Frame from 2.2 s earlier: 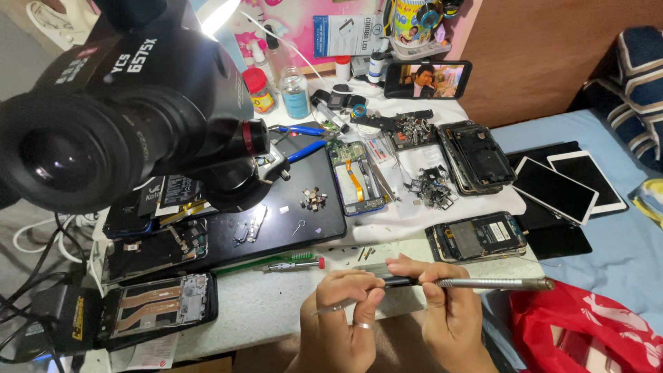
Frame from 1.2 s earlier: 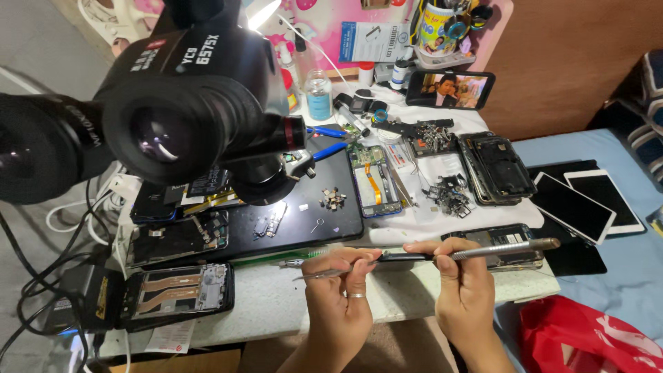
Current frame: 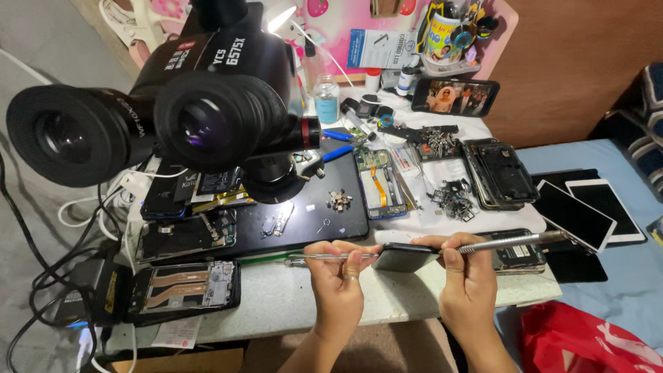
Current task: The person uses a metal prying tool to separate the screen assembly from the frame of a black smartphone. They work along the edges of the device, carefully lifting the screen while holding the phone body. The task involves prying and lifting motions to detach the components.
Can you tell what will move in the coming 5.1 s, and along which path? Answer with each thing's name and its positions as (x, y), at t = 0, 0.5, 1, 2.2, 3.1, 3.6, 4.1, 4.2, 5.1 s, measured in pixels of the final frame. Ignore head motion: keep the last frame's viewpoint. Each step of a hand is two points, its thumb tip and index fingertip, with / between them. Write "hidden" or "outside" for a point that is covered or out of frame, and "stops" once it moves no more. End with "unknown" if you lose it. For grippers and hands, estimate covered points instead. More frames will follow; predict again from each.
black smartphone: (406, 256) (407, 255) (392, 265) (397, 272) (397, 272) stops
silver craft knife with ribbed grip: (508, 242) (510, 240) (483, 265) (482, 289) (448, 289) (462, 275) (460, 278) (460, 277) (458, 269)
thin metal prying tool: (331, 256) (333, 257) (372, 288) (372, 281) (373, 290) (354, 301) (350, 296) (348, 294) (348, 280)
left hand: (358, 252)/(341, 249) (358, 252)/(341, 249) (380, 279)/(378, 273) (390, 277)/(378, 270) (392, 282)/(379, 276) (380, 282)/(370, 282) (375, 277)/(365, 278) (374, 277)/(364, 277) (370, 275)/(361, 272)
right hand: (451, 248)/(447, 245) (453, 247)/(450, 244) (439, 268)/(435, 262) (435, 282)/(435, 270) (415, 278)/(413, 272) (416, 270)/(417, 264) stops

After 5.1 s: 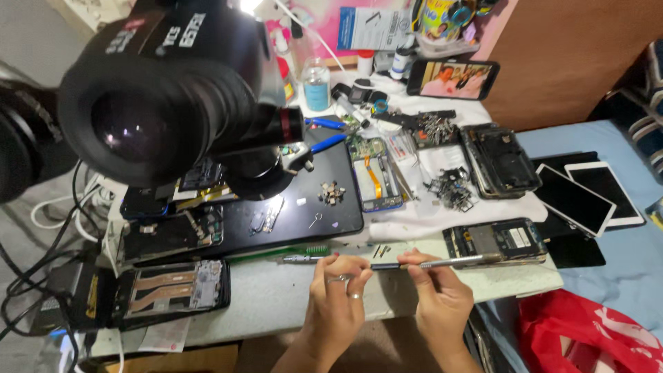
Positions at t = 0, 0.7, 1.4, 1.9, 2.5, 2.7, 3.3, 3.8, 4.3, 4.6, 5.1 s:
black smartphone: (386, 266) (379, 264) (372, 262) (371, 261) (371, 259) (372, 261) (372, 259) (377, 259) (378, 264) (378, 264) (372, 262)
silver craft knife with ribbed grip: (456, 261) (459, 276) (442, 263) (445, 262) (443, 258) (444, 261) (444, 260) (445, 259) (448, 267) (448, 268) (446, 259)
thin metal prying tool: (340, 278) (343, 264) (329, 279) (322, 296) (358, 297) (360, 301) (364, 301) (349, 256) (350, 259) (350, 256) (341, 315)
left hand: (364, 271)/(353, 269) (365, 264)/(352, 260) (356, 266)/(346, 265) (356, 278)/(341, 284) (366, 293)/(363, 289) (369, 293)/(366, 294) (373, 285)/(369, 281) (367, 259)/(354, 253) (368, 263)/(358, 258) (367, 264)/(356, 260) (358, 285)/(351, 286)
right hand: (414, 266)/(409, 261) (406, 272)/(406, 261) (394, 260)/(394, 256) (396, 258)/(396, 255) (395, 257)/(395, 254) (397, 259)/(397, 255) (396, 258)/(396, 254) (397, 257)/(396, 253) (399, 265)/(397, 262) (399, 265)/(396, 263) (399, 258)/(397, 256)

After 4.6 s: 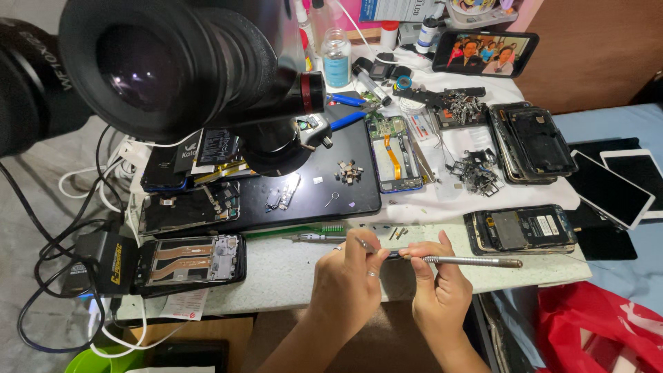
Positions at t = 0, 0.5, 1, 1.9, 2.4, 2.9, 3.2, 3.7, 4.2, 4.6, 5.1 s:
black smartphone: (394, 254) (388, 251) (387, 251) (374, 252) (369, 251) stops
silver craft knife with ribbed grip: (468, 261) (467, 252) (464, 251) (442, 257) (433, 248) (433, 249) (432, 250) (436, 256) (439, 259) (440, 266) (441, 265)
thin metal prying tool: (366, 245) (354, 304) (352, 291) (339, 258) (325, 273) (326, 282) (303, 258) (303, 277) (308, 259) (329, 282) (318, 284)
left hand: (382, 254)/(372, 248) (373, 274)/(366, 275) (371, 267)/(362, 269) (364, 255)/(352, 248) (354, 262)/(340, 257) (346, 259)/(340, 260) (332, 251)/(318, 248) (336, 260)/(324, 260) (341, 257)/(331, 258) (344, 276)/(334, 281) (350, 269)/(335, 272)
right hand: (416, 255)/(413, 254) (417, 249)/(414, 246) (415, 248)/(414, 246) (391, 254)/(388, 249) (384, 250)/(384, 250) (384, 250)/(384, 250) (384, 250)/(384, 250) (385, 252)/(385, 253) stops

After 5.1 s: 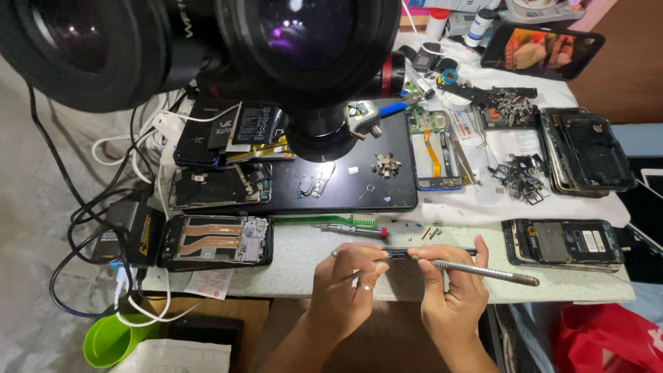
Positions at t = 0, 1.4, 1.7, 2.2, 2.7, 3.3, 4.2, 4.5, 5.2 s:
black smartphone: (401, 253) (401, 255) (402, 257) (405, 256) (405, 255) (416, 250) (421, 247) (422, 250) (429, 252)
silver craft knife with ribbed grip: (481, 271) (479, 269) (477, 270) (476, 274) (475, 274) (497, 267) stops
thin metal prying tool: (350, 278) (353, 271) (355, 271) (361, 278) (364, 274) (372, 285) (376, 279) (377, 264) (395, 278)
left hand: (383, 265)/(369, 267) (388, 264)/(374, 260) (389, 264)/(373, 261) (397, 270)/(380, 265) (395, 267)/(381, 263) (403, 267)/(392, 262) (409, 266)/(398, 263) (410, 259)/(396, 252) (423, 266)/(411, 259)
right hand: (423, 256)/(422, 256) (422, 257)/(422, 257) (421, 259)/(421, 258) (423, 261)/(423, 261) (423, 260)/(421, 260) (443, 252)/(442, 249) stops

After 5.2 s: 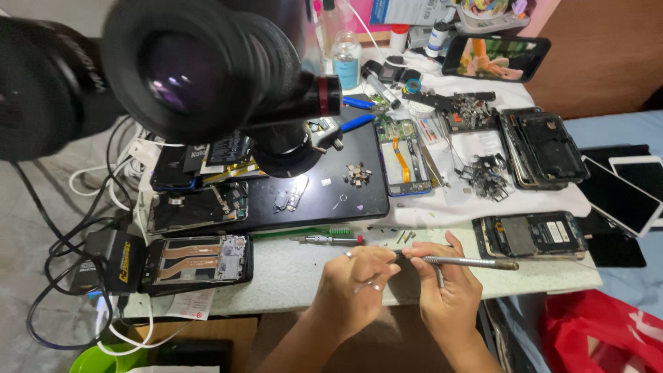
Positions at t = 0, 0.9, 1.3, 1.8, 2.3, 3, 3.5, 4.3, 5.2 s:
black smartphone: (399, 254) (410, 250) (414, 249) (414, 248) (419, 250) (421, 254) (420, 251) (427, 251) (425, 256)
silver craft knife with ribbed grip: (466, 262) (482, 254) (480, 256) (478, 255) (486, 254) (485, 260) (495, 261) (500, 262) (531, 277)
thin metal prying tool: (367, 283) (371, 282) (388, 265) (386, 252) (383, 256) (398, 258) (389, 264) (408, 260) (404, 270)
left hand: (394, 269)/(380, 262) (398, 265)/(385, 261) (407, 259)/(401, 253) (404, 254)/(397, 244) (403, 259)/(397, 250) (413, 259)/(408, 252) (416, 259)/(406, 253) (425, 259)/(422, 255) (426, 266)/(418, 264)
right hand: (416, 255)/(416, 251) (435, 249)/(430, 246) (433, 249)/(429, 244) (434, 249)/(429, 245) (441, 251)/(438, 246) (442, 255)/(438, 251) (448, 255)/(444, 249) (453, 255)/(448, 250) (486, 266)/(481, 261)

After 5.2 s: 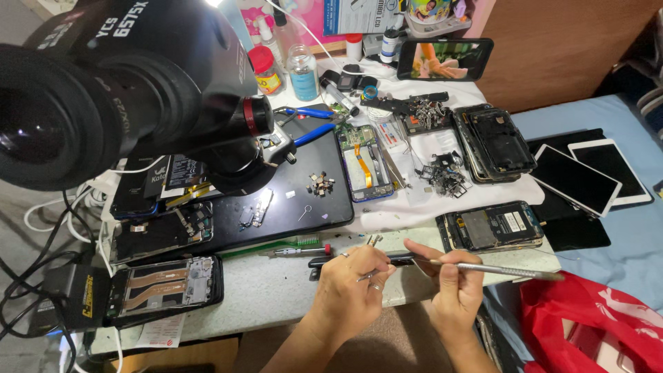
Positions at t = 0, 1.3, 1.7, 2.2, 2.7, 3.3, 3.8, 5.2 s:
black smartphone: (390, 259) (374, 258) (373, 257) (373, 250) (379, 252) (375, 257) (377, 259) (356, 255)
silver craft knife with ribbed grip: (492, 269) (481, 264) (480, 273) (494, 273) (442, 297) (445, 298) (445, 301) (381, 308)
thin metal prying tool: (368, 276) (336, 270) (335, 278) (331, 271) (333, 280) (337, 287) (336, 289) (299, 280)
left hand: (390, 269)/(381, 269) (364, 264)/(351, 261) (366, 268)/(352, 265) (363, 262)/(349, 259) (365, 267)/(353, 266) (366, 273)/(355, 270) (366, 274)/(354, 273) (333, 269)/(320, 268)
right hand: (449, 263)/(445, 258) (429, 259)/(426, 257) (424, 266)/(421, 258) (449, 264)/(444, 259) (420, 265)/(422, 253) (413, 270)/(419, 260) (416, 271)/(420, 266) (390, 278)/(378, 258)

